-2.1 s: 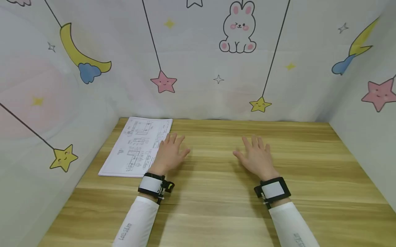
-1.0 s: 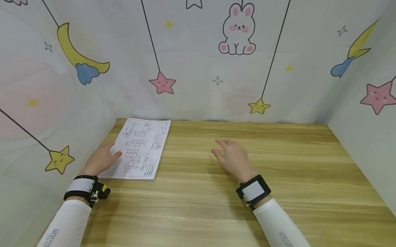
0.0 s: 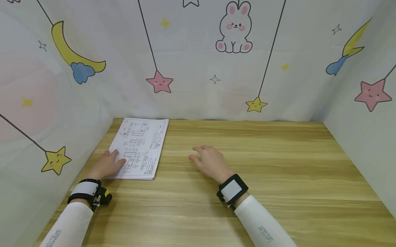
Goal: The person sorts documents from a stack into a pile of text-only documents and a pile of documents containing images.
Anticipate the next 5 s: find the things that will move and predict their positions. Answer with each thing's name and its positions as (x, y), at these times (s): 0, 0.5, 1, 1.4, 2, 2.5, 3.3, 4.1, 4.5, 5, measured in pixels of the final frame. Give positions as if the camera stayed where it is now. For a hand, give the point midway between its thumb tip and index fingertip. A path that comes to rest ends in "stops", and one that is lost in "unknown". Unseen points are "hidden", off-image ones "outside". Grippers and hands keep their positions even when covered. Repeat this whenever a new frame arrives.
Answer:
technical drawing sheet: (137, 146) (141, 147) (145, 148) (148, 147) (153, 147) (154, 148) (167, 138) (184, 134) (201, 134) (219, 134)
left hand: (119, 154) (125, 156) (130, 154) (136, 157) (140, 155) (140, 156) (140, 147) (161, 144) (179, 144) (195, 144)
right hand: (188, 151) (180, 154) (171, 153) (169, 148) (172, 145) (172, 149) (178, 149) (199, 144) (216, 144) (237, 145)

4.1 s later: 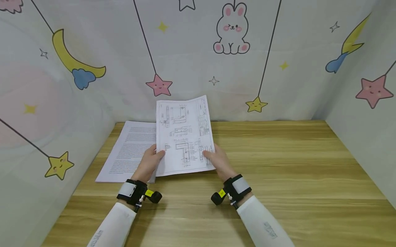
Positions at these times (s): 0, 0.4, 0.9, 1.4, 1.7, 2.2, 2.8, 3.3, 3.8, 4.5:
technical drawing sheet: (184, 137) (201, 135) (219, 136) (238, 139) (248, 140) (260, 144) (270, 148) (273, 149) stops
left hand: (162, 146) (179, 146) (196, 146) (215, 150) (226, 153) (237, 158) (246, 162) (247, 166) (248, 168) (245, 166)
right hand: (199, 146) (216, 145) (237, 146) (258, 147) (268, 148) (280, 152) (290, 156) (294, 156) (294, 158) (294, 160)

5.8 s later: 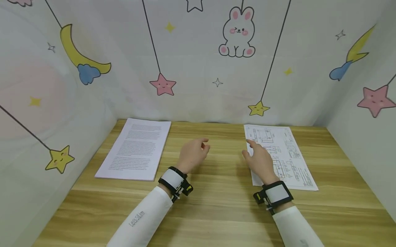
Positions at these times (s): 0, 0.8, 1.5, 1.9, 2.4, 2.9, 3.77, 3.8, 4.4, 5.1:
text-only sheet: (137, 148) (137, 148) (137, 148) (137, 148) (137, 147) (138, 147) (145, 148) (145, 148) (150, 148) (155, 150)
left hand: (206, 143) (158, 140) (125, 149) (116, 152) (120, 154) (123, 154) (127, 153) (127, 153) (132, 156) (135, 157)
right hand: (242, 145) (214, 144) (203, 147) (194, 150) (186, 155) (179, 158) (167, 158) (167, 158) (164, 152) (171, 152)

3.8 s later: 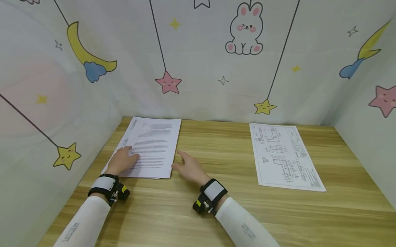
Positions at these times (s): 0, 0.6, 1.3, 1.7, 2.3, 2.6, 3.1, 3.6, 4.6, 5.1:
text-only sheet: (150, 146) (155, 146) (160, 149) (163, 149) (164, 143) (169, 142) (175, 140) (188, 140) (211, 146) (214, 149)
left hand: (133, 151) (138, 154) (140, 155) (145, 156) (141, 146) (140, 145) (153, 146) (166, 145) (189, 150) (192, 151)
right hand: (172, 156) (170, 150) (176, 151) (170, 155) (175, 152) (180, 151) (190, 148) (202, 150) (226, 153) (229, 154)

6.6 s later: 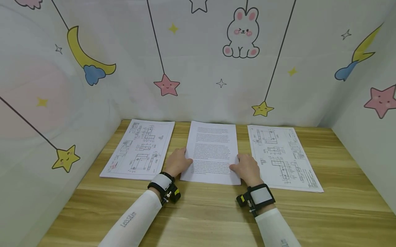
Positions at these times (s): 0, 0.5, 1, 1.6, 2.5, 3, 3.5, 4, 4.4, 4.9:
left hand: (186, 154) (185, 153) (168, 146) (140, 144) (115, 153) (120, 157) (123, 158) (126, 159) (126, 156) (131, 155)
right hand: (230, 163) (230, 157) (223, 150) (206, 144) (177, 148) (164, 154) (160, 157) (161, 153) (162, 153) (163, 158)

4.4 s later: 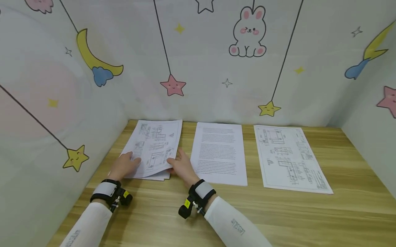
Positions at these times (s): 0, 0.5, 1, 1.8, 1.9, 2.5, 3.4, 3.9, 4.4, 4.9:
technical drawing sheet with red mark: (153, 148) (157, 146) (160, 140) (171, 139) (175, 138) (195, 138) (222, 136) (241, 136) (256, 137) (266, 141)
left hand: (133, 156) (138, 155) (136, 148) (151, 142) (154, 142) (173, 140) (199, 145) (214, 149) (228, 154) (237, 155)
right hand: (168, 153) (169, 158) (177, 155) (189, 153) (192, 152) (209, 149) (238, 149) (257, 147) (275, 148) (286, 151)

